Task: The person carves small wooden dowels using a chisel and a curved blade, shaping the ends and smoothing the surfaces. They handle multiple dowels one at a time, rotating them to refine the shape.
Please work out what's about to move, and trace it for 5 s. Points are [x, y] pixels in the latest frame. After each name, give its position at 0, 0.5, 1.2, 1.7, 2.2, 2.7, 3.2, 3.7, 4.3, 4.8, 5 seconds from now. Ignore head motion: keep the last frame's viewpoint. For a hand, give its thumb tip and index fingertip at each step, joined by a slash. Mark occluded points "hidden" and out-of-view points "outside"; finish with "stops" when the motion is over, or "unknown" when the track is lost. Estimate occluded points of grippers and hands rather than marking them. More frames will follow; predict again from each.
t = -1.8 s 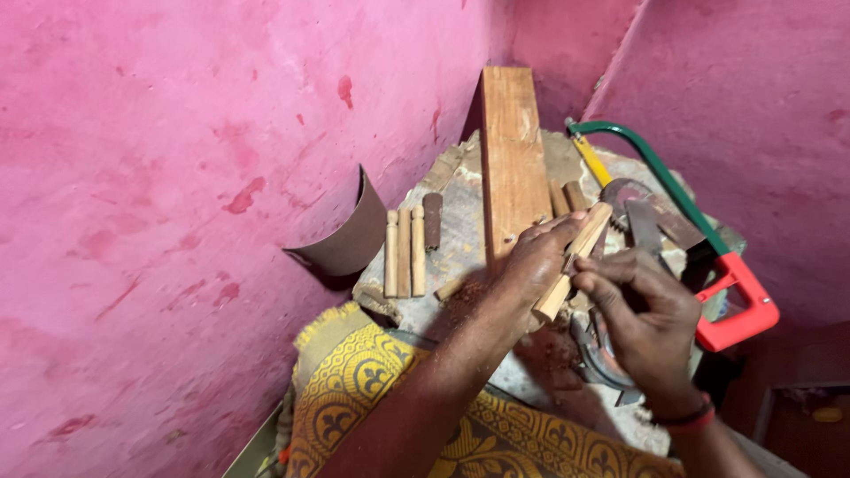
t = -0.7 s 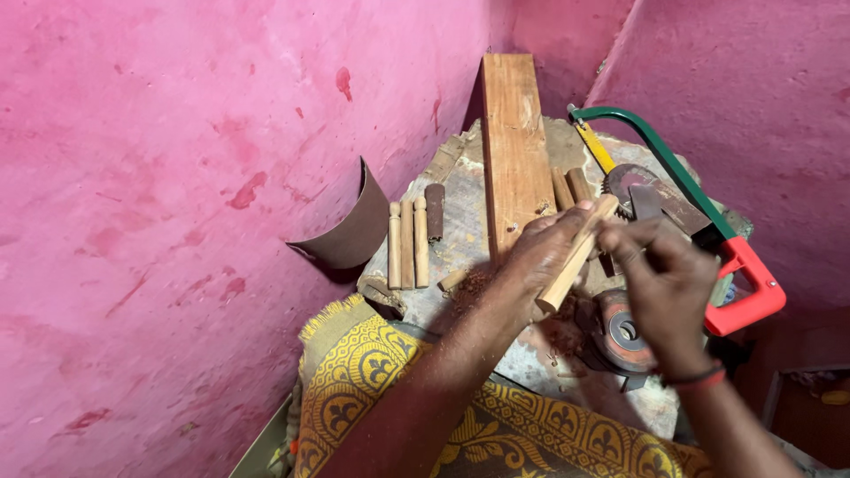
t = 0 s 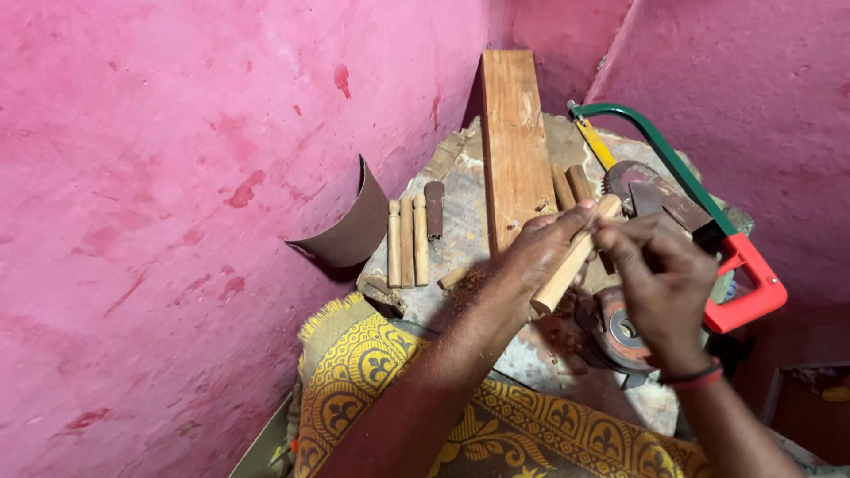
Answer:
plain light wooden dowel: [576, 255] [522, 202] [591, 235] [644, 236] [647, 243] [651, 242] [654, 238] [605, 243] [606, 238] [632, 241] [631, 243]
light wooden peg with knob head: [393, 244] [393, 244] [393, 244] hidden hidden hidden [412, 196] [510, 158] [519, 148] [537, 142] [541, 142]
small flat rusty blade: [596, 227] [540, 295] [553, 308] stops
left hand: [588, 201]/[605, 224] [514, 148]/[544, 166] [532, 198]/[516, 213] [409, 212]/[400, 219] [420, 211]/[400, 205] [416, 221]/[380, 184] [428, 205]/[394, 175] [519, 148]/[496, 141] [564, 191]/[518, 125] [590, 200]/[560, 146] [593, 202]/[565, 148]
right hand: [603, 235]/[602, 227] [538, 290]/[546, 281] [585, 252]/[575, 242] [634, 234]/[619, 234] [636, 237]/[617, 241] [641, 238]/[622, 241] [652, 231]/[623, 238] [619, 261]/[612, 240] [616, 256]/[612, 233] [628, 256]/[636, 221] [629, 259]/[636, 223]

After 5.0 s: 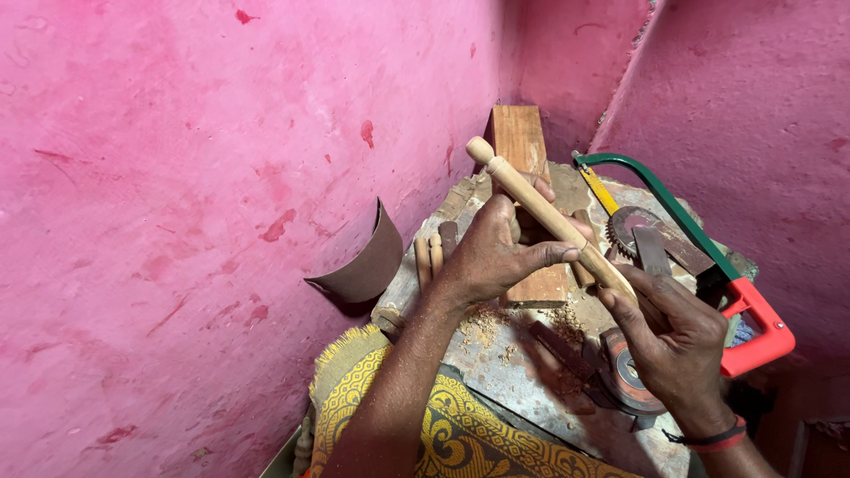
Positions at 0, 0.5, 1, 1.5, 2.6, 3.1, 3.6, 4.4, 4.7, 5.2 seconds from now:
plain light wooden dowel: [611, 280] [639, 261] [672, 264] [664, 265] [666, 264] [652, 267] [628, 250] [602, 234] [601, 240] [597, 245]
light wooden peg with knob head: [527, 194] [514, 188] [522, 198] [518, 195] [519, 197] [520, 211] [497, 192] [485, 192] [493, 190] [495, 189]
left hand: [572, 245]/[549, 198] [566, 228]/[539, 190] [576, 234]/[553, 196] [572, 232]/[552, 199] [572, 235]/[552, 198] [558, 215]/[568, 219] [553, 210]/[525, 209] [539, 201]/[516, 199] [546, 205]/[523, 201] [552, 209]/[523, 202]
right hand: [609, 295]/[615, 263] [641, 272]/[634, 281] [677, 270]/[671, 252] [668, 276]/[665, 253] [667, 275]/[664, 255] [646, 286]/[659, 261] [656, 273]/[657, 246] [649, 276]/[659, 251] [635, 278]/[643, 261] [641, 272]/[628, 259]

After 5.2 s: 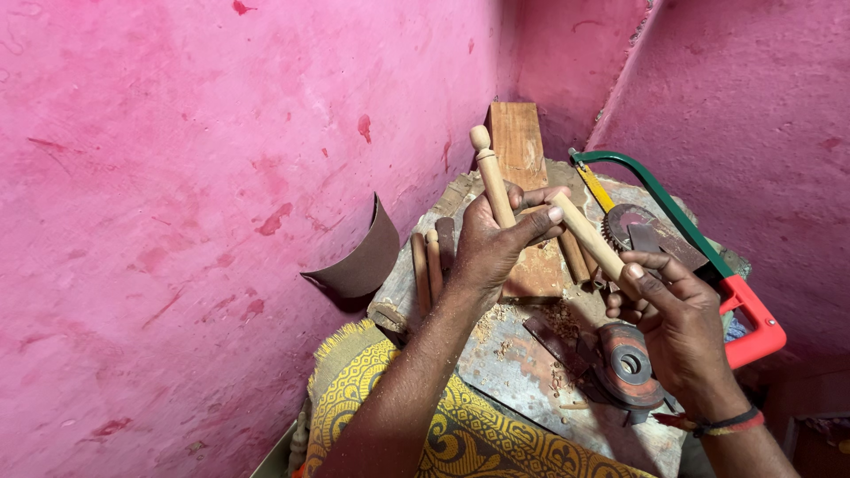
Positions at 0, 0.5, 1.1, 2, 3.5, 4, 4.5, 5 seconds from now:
plain light wooden dowel: [595, 246] [597, 250] [591, 261] [645, 243] [522, 260] [514, 261] stops
light wooden peg with knob head: [495, 189] [494, 187] [509, 193] [485, 267] hidden hidden hidden hidden
wide chisel with wooden handle and blue band: [645, 242] [645, 242] [645, 242] hidden [658, 298] [658, 299] [660, 296] [667, 268]
left hand: [551, 209]/[522, 203] [552, 210]/[523, 205] [548, 206]/[539, 211] [485, 274]/[472, 261] [522, 190]/[534, 224] [520, 188]/[529, 223] [517, 188]/[527, 221] [527, 191]/[528, 221]
right hand: [638, 272]/[625, 260] [642, 267]/[615, 263] [625, 273]/[601, 266] [664, 258]/[629, 252] [643, 309]/[663, 288] [637, 326]/[657, 290] [634, 323]/[676, 303] [663, 295]/[690, 290]

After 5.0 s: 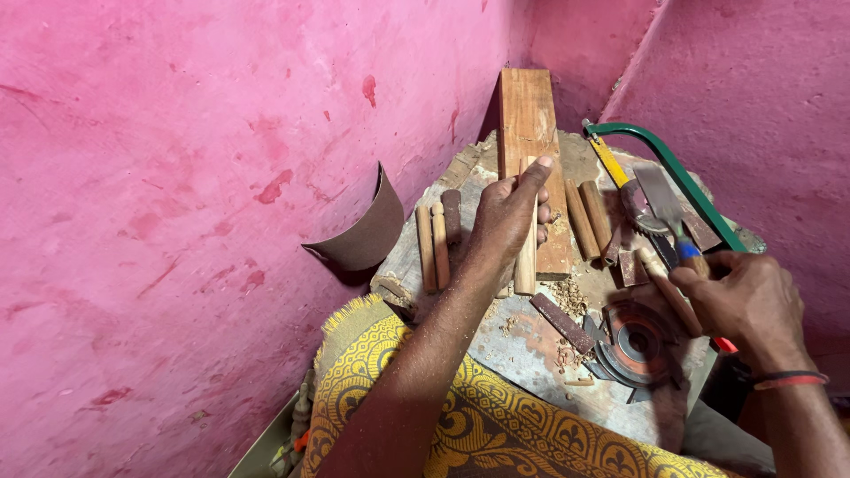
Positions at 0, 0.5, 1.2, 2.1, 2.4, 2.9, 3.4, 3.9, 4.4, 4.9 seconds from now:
plain light wooden dowel: [527, 228] [524, 231] [511, 237] [552, 259] [548, 256] [560, 269] [563, 271] [564, 280] [557, 275] [552, 263]
wide chisel with wooden handle and blue band: [687, 248] [608, 259] [620, 217] [684, 250] [697, 248] [713, 269] [736, 277] [754, 291] [749, 300] [751, 299]
left hand: [546, 161]/[545, 193] [563, 168]/[550, 187] [513, 175]/[514, 192] [588, 202]/[580, 209] [585, 204]/[578, 207] [613, 225]/[601, 235] [618, 233]/[608, 242] [619, 239]/[608, 248] [614, 235]/[606, 242] [544, 197]/[584, 220]
right hand: [679, 276]/[707, 271] [617, 296]/[625, 270] [663, 247]/[681, 247] [659, 242]/[631, 234] [672, 243]/[651, 237] [663, 250]/[653, 216] [658, 254]/[652, 228] [654, 256]/[629, 226] [646, 256]/[620, 248] [638, 254]/[625, 240]

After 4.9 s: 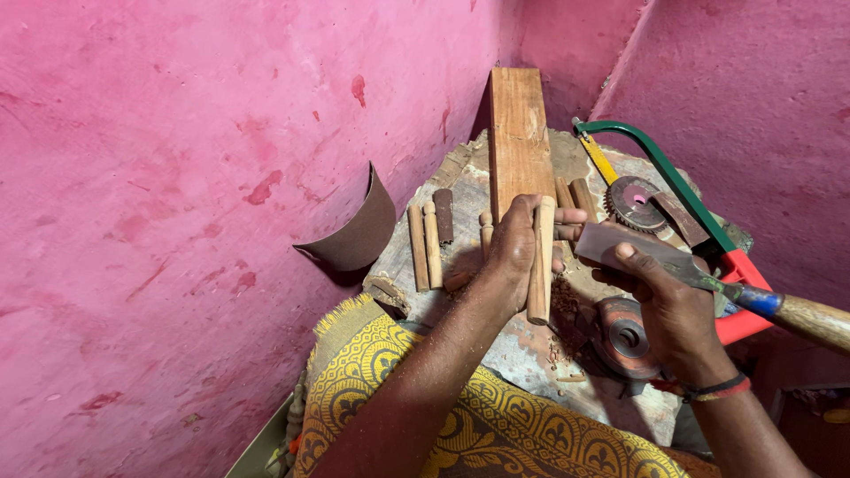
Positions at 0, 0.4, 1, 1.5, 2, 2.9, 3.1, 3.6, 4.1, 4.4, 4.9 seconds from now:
plain light wooden dowel: [542, 260] [546, 261] [558, 265] [559, 266] [551, 262] [533, 250] [551, 260] [534, 239] [562, 273] [558, 265] [524, 234]
wide chisel with wooden handle and blue band: [737, 293] [743, 298] [737, 312] [738, 323] [718, 336] [705, 357] [739, 328] [722, 346] [657, 353] [633, 363] [640, 307]
left hand: [533, 194]/[573, 217] [548, 207]/[574, 221] [573, 210]/[584, 233] [584, 213]/[586, 240] [568, 207]/[578, 223] [550, 198]/[561, 212] [574, 207]/[584, 229] [531, 185]/[556, 201] [616, 231]/[595, 250] [593, 231]/[588, 242] [552, 197]/[548, 204]
right hand: [627, 250]/[614, 236] [637, 249]/[622, 232] [623, 252]/[616, 240] [616, 253]/[612, 236] [594, 268]/[590, 248] [567, 297]/[557, 273] [603, 266]/[597, 244] [585, 286]/[574, 263] [611, 273]/[619, 243] [631, 259]/[612, 241] [645, 253]/[585, 256]

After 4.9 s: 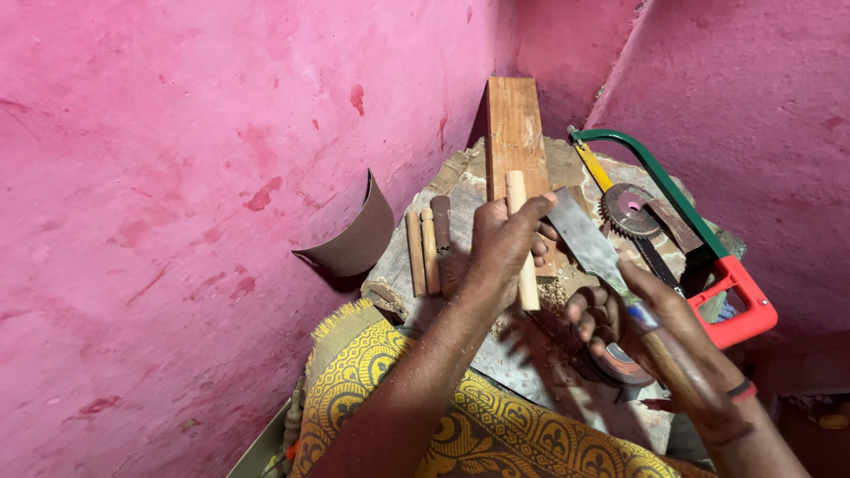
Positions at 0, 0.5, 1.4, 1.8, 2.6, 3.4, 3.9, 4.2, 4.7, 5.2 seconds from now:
plain light wooden dowel: [522, 240] [511, 236] [524, 229] [536, 240] [560, 258] [573, 258] [565, 284] [560, 300] [552, 327] [542, 378]
wide chisel with wooden handle and blue band: [637, 312] [597, 317] [588, 336] [603, 332] [618, 310] [638, 306] [692, 324] [695, 342] [691, 365] [669, 394]
small flat rusty blade: [551, 327] [551, 327] [551, 327] [551, 327] [551, 327] [565, 333] [571, 336] hidden hidden hidden
left hand: [549, 203]/[545, 210] [496, 175]/[534, 195] [506, 167]/[529, 151] [525, 174]/[550, 163] [561, 193]/[586, 183] [580, 276]/[575, 267] [550, 337]/[541, 323] [601, 294]/[576, 306] [559, 314]/[542, 313] [559, 375]/[533, 362]
right hand: [641, 258]/[582, 262] [574, 283]/[579, 221] [552, 302]/[547, 244] [567, 290]/[568, 239] [597, 263]/[601, 213] [618, 275]/[660, 220] [677, 288]/[734, 235] [679, 300]/[742, 245] [686, 341]/[724, 263] [659, 376]/[698, 292]

